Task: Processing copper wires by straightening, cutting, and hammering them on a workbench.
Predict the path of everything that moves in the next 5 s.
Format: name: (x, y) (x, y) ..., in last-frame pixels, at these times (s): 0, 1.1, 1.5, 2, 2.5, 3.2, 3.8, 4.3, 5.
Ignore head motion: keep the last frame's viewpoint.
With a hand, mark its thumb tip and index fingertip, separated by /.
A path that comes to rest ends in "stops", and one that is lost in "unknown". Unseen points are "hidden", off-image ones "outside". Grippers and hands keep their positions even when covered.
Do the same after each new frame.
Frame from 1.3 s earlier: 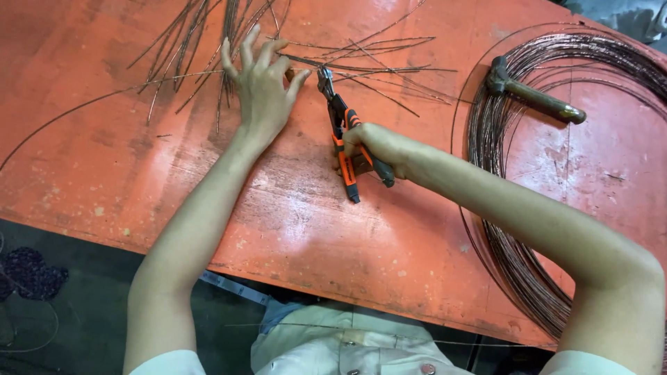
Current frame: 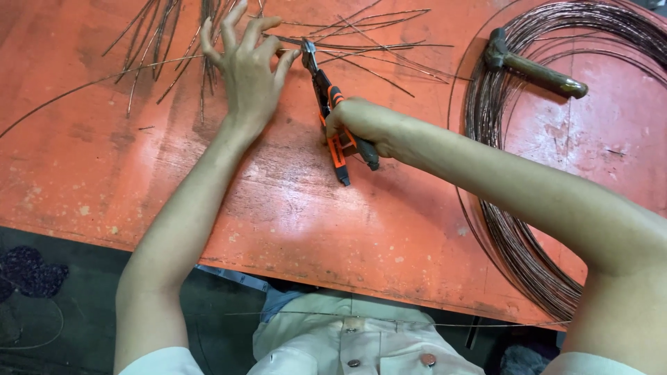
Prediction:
long copper wire strand: (123, 73) (129, 75) (125, 73) (127, 72) (135, 66) (137, 65) (125, 70) stops
left hand: (298, 51)/(282, 53) (302, 54)/(286, 55) (302, 49)/(285, 53) (305, 48)/(287, 50) (305, 37)/(285, 50) stops
right hand: (331, 132)/(325, 131) (318, 118)/(326, 121) (323, 135)/(327, 136) (320, 129)/(323, 129) (321, 137)/(328, 132) (326, 142)/(330, 130) (315, 129)/(327, 135) (315, 129)/(319, 133) (314, 135)/(320, 137)

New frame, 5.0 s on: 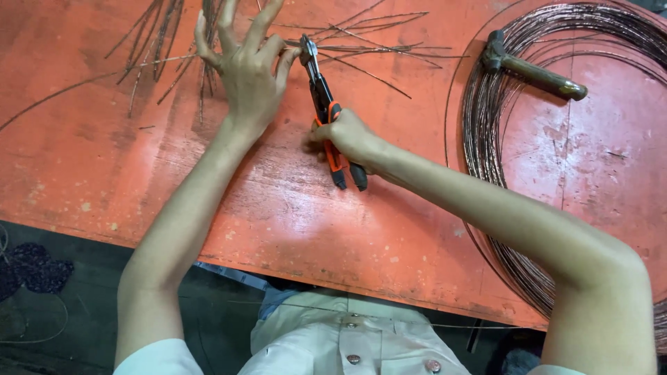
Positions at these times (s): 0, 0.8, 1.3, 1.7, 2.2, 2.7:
orange and black wire cutters: (327, 110) (325, 111) (345, 116) (354, 119) (376, 124) (407, 120)
long copper wire strand: (123, 71) (130, 66) (135, 62) (129, 54) (131, 60) (154, 60)
left hand: (299, 41)/(284, 52) (297, 45)/(280, 54) (310, 49)/(284, 58) (314, 61)/(284, 62) (318, 58)/(287, 64) (333, 59)/(311, 61)
right hand: (311, 135)/(317, 137) (313, 132)/(327, 134) (327, 133)/(353, 130) (335, 136)/(358, 136) (359, 141)/(375, 157) (386, 145)/(419, 115)

